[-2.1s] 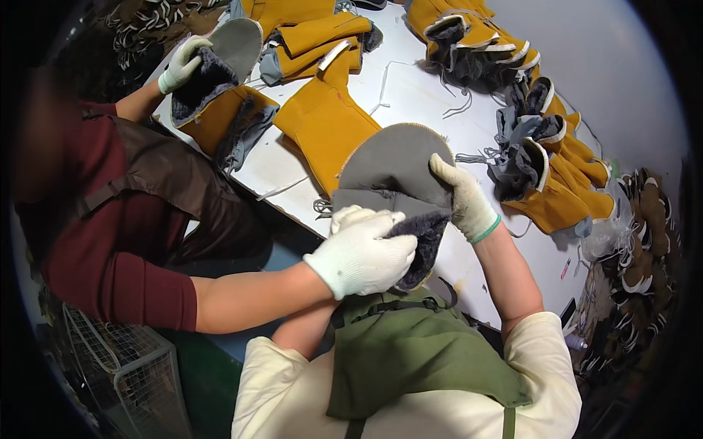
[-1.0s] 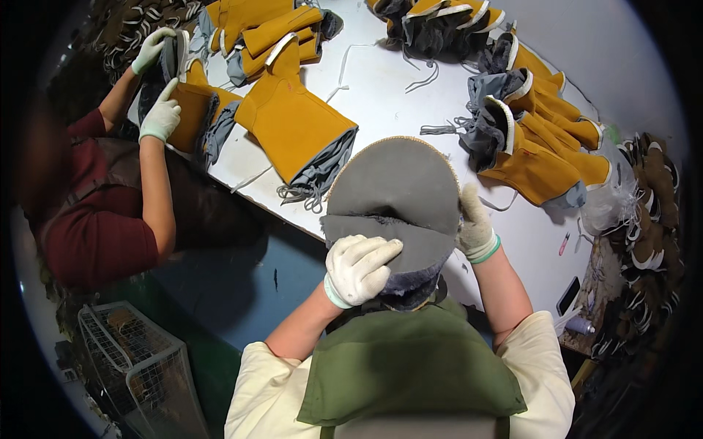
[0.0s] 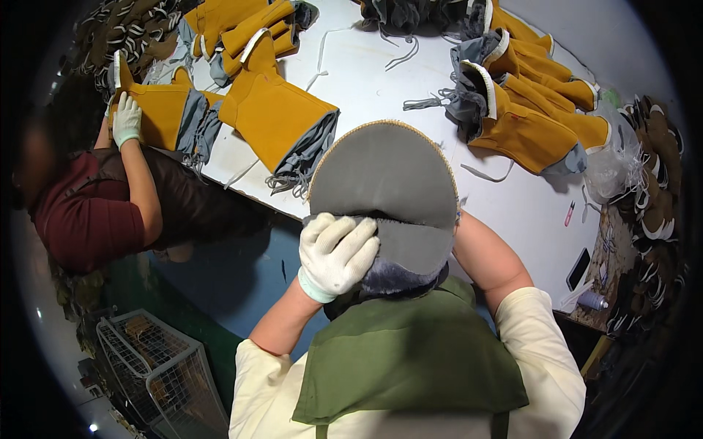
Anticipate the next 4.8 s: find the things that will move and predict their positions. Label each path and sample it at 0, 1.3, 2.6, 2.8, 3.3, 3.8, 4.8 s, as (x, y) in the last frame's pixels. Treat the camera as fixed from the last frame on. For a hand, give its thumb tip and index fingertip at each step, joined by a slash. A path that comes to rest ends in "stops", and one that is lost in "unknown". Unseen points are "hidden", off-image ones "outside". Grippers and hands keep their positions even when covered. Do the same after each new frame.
yellow fur-lined boot upper: (384, 206) (395, 205) (388, 202) (381, 213) (393, 227) (424, 232) (450, 229)
left hand: (368, 247)/(376, 235) (388, 113)/(373, 79) (382, 158)/(339, 114) (400, 150)/(380, 119) (415, 169)/(403, 152) (452, 158)/(447, 142) (392, 155)/(405, 168)
right hand: (392, 172)/(362, 171) (388, 135)/(368, 118) (387, 138)/(368, 124) (388, 152)/(368, 138) (442, 178)/(414, 160) (471, 208)/(448, 189) (506, 190)/(481, 184)

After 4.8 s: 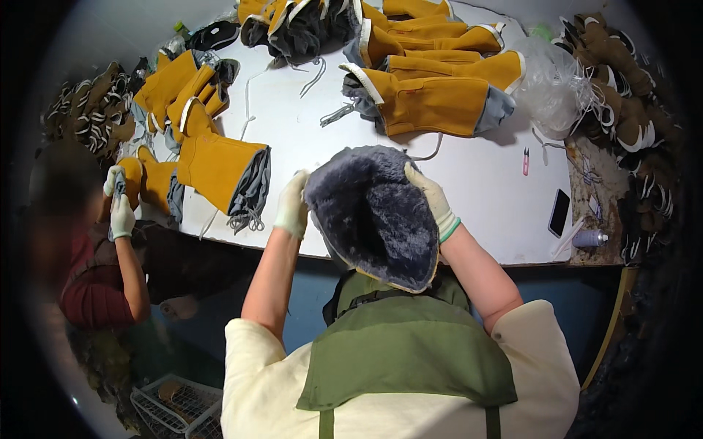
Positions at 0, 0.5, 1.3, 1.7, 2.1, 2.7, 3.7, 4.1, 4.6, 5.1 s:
yellow fur-lined boot upper: (373, 217) (356, 197) (396, 183) (415, 199) (421, 202) (416, 221) (395, 227) (392, 226) (395, 226) (401, 228)
left hand: (307, 171)/(324, 178) (314, 186)/(305, 149) (371, 175)/(383, 149) (508, 208)/(531, 179) (366, 206)/(346, 195) (354, 234)/(353, 234) (464, 195)/(459, 176) (471, 203)/(467, 181) (471, 203)/(470, 181) (485, 214)/(477, 191)
right hand: (407, 162)/(378, 167) (373, 171)/(362, 147) (421, 166)/(415, 132) (483, 176)/(473, 165) (505, 191)/(502, 201) (460, 199)/(468, 179) (471, 185)/(477, 148) (475, 177)/(470, 164) (484, 190)/(480, 168) (484, 190)/(487, 171)

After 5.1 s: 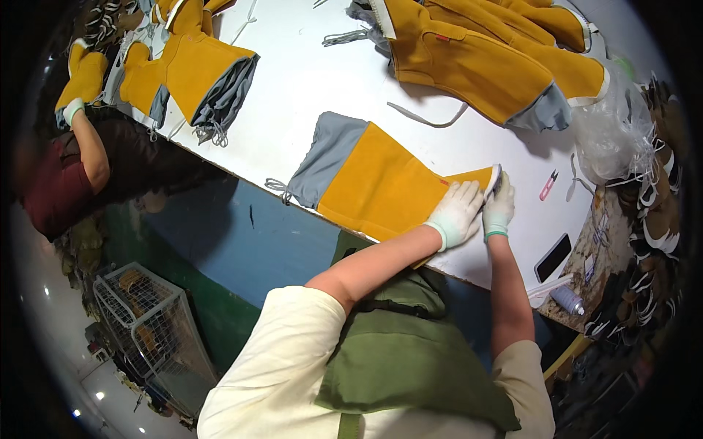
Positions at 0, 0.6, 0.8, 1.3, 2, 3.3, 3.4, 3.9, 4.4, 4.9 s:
yellow fur-lined boot upper: (472, 68) (472, 68) (472, 68) (472, 68) (458, 60) (463, 123) (458, 133) (445, 158) (408, 172) (387, 99)
left hand: (476, 222)/(480, 190) (417, 196)/(419, 174) (381, 188)/(382, 161) (379, 198)/(377, 172) (421, 215)/(426, 184) (385, 127)/(411, 121) (381, 130)/(405, 126) (324, 110)/(327, 86) (335, 108)/(357, 100) (428, 186)/(433, 137)
right hand: (488, 189)/(502, 171) (445, 170)/(456, 158) (438, 187)/(447, 168) (448, 181)/(452, 164) (494, 56)/(505, 31) (531, 87)/(519, 104) (524, 95)/(514, 111) (495, 119)/(493, 135) (454, 141)/(474, 145) (375, 161)/(450, 77)

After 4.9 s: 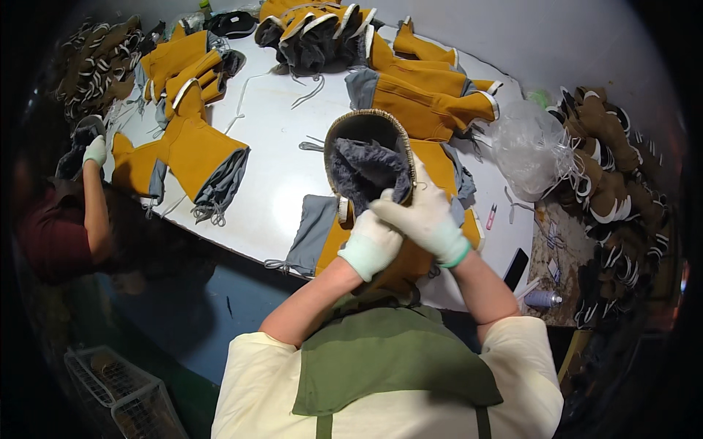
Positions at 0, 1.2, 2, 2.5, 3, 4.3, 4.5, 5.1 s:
yellow fur-lined boot upper: (371, 170) (397, 215) (394, 216) (390, 220) (386, 217) (348, 226) (354, 225) (347, 239)
left hand: (404, 217)/(401, 188) (383, 146)/(380, 146) (374, 173)/(364, 162) (379, 172)/(350, 132) (369, 165)/(361, 152) (256, 195)/(267, 193) (270, 186)/(253, 174) (358, 182)/(347, 190)
right hand: (373, 203)/(404, 152) (424, 155)/(410, 158) (422, 154)/(407, 157) (416, 155)/(402, 160) (412, 155)/(399, 161) (422, 192)/(417, 194) (419, 187)/(414, 193) (446, 185)/(430, 171)

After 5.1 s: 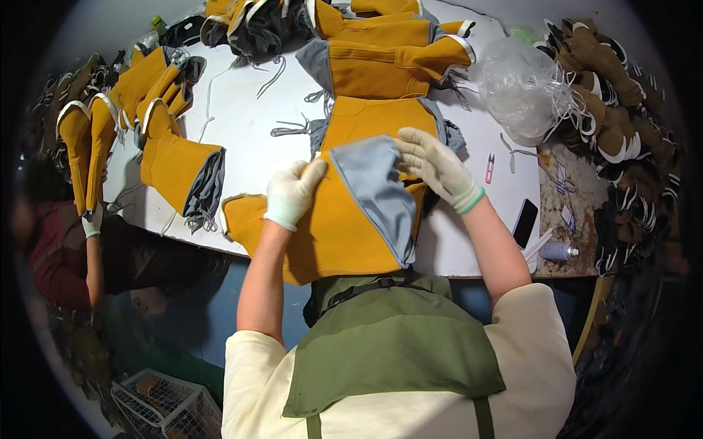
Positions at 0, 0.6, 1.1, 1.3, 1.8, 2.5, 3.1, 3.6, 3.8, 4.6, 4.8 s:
yellow fur-lined boot upper: (335, 219) (295, 223) (285, 237) (266, 246) (297, 245) (313, 266) (352, 242) (361, 235) (365, 232) stops
yellow fur-lined boot upper: (453, 181) (453, 181) (453, 181) (453, 181) (413, 160) (432, 115) (415, 121) (413, 116) (425, 117) (403, 127) (399, 128)
yellow fur-lined boot upper: (379, 117) (379, 117) (379, 117) (379, 117) (343, 133) (393, 85) (382, 95) (379, 88) (379, 90) (371, 92) (371, 101)
left hand: (321, 163)/(316, 173) (237, 164)/(246, 180) (240, 178)/(242, 190) (242, 194)/(231, 206) (355, 182)/(328, 196) (347, 208)/(321, 221) (408, 193)/(378, 203) (423, 193)/(396, 201) (421, 197)/(400, 200) (416, 192)/(405, 175) (316, 226)/(299, 219)
right hand: (418, 148)/(400, 134) (364, 184)/(355, 185) (375, 216)/(370, 215) (383, 212)/(382, 210) (377, 157)/(371, 134) (381, 119)/(374, 110) (380, 126)/(373, 117) (381, 127)/(374, 118) (378, 128)/(371, 120) (381, 129)/(375, 119) (383, 131)/(377, 122)

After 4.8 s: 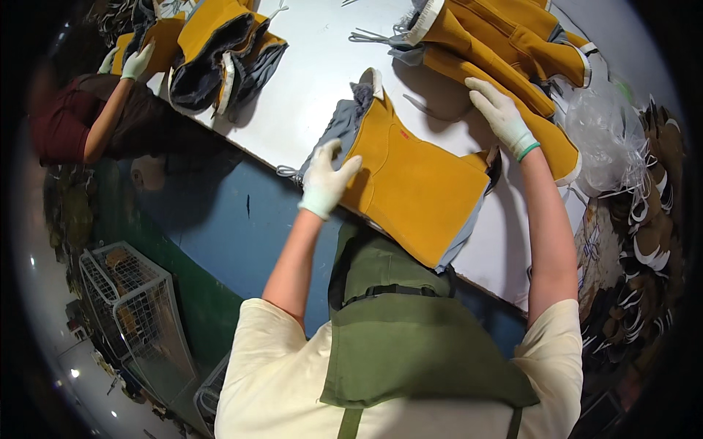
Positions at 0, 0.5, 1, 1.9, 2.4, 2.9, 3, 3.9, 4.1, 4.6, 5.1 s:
yellow fur-lined boot upper: (409, 187) (410, 183) (383, 214) stops
yellow fur-lined boot upper: (511, 101) (521, 110) (528, 115) (513, 82) (509, 88) (472, 148) (467, 155) (430, 138) (436, 135) (464, 138) (506, 121)
left hand: (355, 160)/(338, 144) (350, 175)/(328, 150) (420, 180)/(415, 149) (440, 12)/(437, 8) (414, 20)/(416, 17) (359, 32)/(367, 50) (345, 51)/(347, 68) (293, 90)/(308, 89) (292, 102)/(301, 101) (398, 262)/(397, 254) (349, 155)/(418, 144)
right hand: (472, 95)/(467, 83) (468, 98)/(463, 86) (462, 110)/(463, 95) (528, 88)/(540, 91) (544, 91)/(539, 110) (489, 86)/(485, 111) (479, 97)/(477, 120) (494, 107)/(487, 127) (499, 101)/(490, 120) (539, 83)/(530, 98) (565, 108)/(558, 116)

